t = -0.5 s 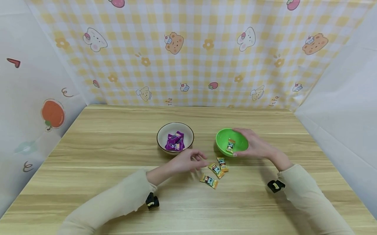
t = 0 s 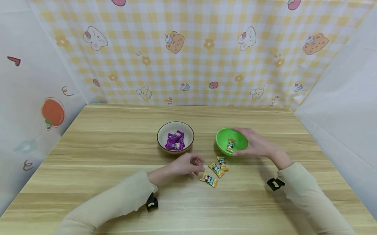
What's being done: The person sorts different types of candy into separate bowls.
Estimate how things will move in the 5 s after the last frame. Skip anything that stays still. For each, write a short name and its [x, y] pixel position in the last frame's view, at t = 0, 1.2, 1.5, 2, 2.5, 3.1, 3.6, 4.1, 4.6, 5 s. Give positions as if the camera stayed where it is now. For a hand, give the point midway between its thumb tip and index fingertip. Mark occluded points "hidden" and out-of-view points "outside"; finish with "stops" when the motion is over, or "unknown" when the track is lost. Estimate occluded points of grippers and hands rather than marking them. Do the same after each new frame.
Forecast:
yellow wrapped candy: [209, 180] [210, 181] [210, 181] [209, 175] [211, 168] [214, 150] [219, 143] [227, 147] stops
left hand: [203, 168] [210, 185] [209, 183] [210, 178] [212, 166] [214, 147] [220, 140] [223, 139] [220, 152] [217, 165]

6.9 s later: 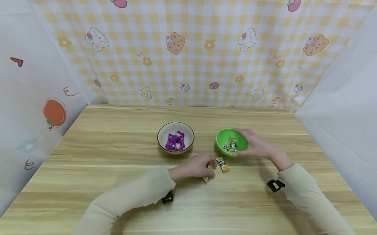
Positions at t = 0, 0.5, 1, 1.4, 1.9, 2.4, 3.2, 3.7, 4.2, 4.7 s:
yellow wrapped candy: [209, 173] [206, 169] [207, 159] [211, 149] [217, 143] [221, 139] [231, 147] stops
left hand: [214, 173] [212, 169] [212, 158] [215, 148] [220, 140] [223, 136] [223, 138] [220, 150] [219, 161] [221, 163]

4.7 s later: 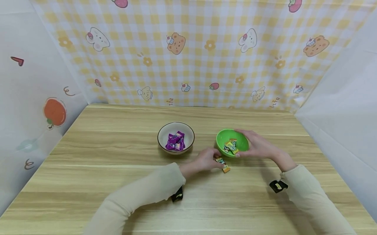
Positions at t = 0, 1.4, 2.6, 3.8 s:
yellow wrapped candy: [223, 164] [222, 168] [219, 147] [225, 146]
left hand: [222, 163] [218, 168] [215, 144] unknown

